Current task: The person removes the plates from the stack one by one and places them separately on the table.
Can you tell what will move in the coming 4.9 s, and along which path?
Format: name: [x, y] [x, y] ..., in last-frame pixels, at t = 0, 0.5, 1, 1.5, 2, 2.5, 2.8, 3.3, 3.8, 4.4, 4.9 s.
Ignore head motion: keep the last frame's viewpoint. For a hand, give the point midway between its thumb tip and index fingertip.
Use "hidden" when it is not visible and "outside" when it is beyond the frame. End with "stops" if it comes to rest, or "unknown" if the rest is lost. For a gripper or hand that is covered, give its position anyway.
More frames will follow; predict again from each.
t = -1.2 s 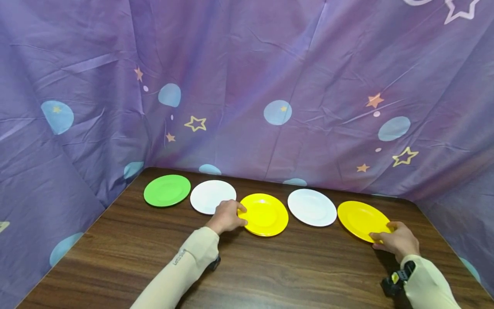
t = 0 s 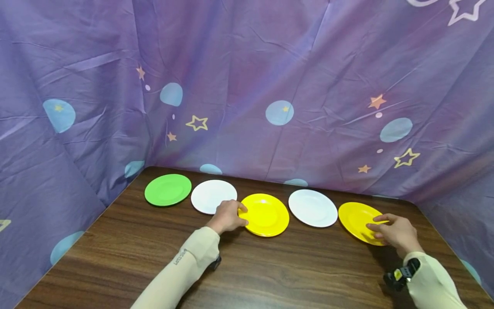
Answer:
yellow plastic plate: [264, 215] [264, 215] [264, 215] [264, 215] [264, 215] [264, 215] [264, 214] [264, 214] [265, 215] [271, 219] [280, 220]
right hand: [375, 221] [358, 220] [340, 225] [318, 222] [301, 221] [295, 218] [292, 220] [290, 219] [290, 218] [291, 218] [299, 219]

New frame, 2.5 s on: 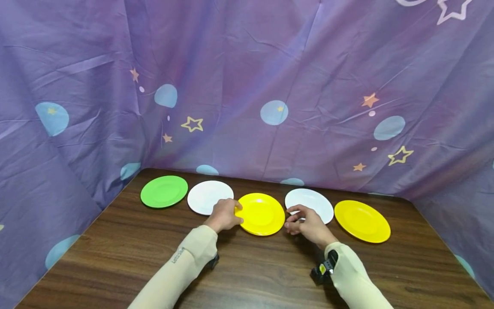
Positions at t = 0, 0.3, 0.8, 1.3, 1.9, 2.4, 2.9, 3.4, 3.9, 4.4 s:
yellow plastic plate: [260, 214] [261, 214] [260, 214] [262, 215] [267, 218] [277, 219] [284, 223] [295, 232] [310, 244] [315, 253]
right hand: [291, 217] [289, 219] [287, 218] [287, 218] [288, 217] [295, 218] [303, 221] [314, 229] [327, 237] [334, 244]

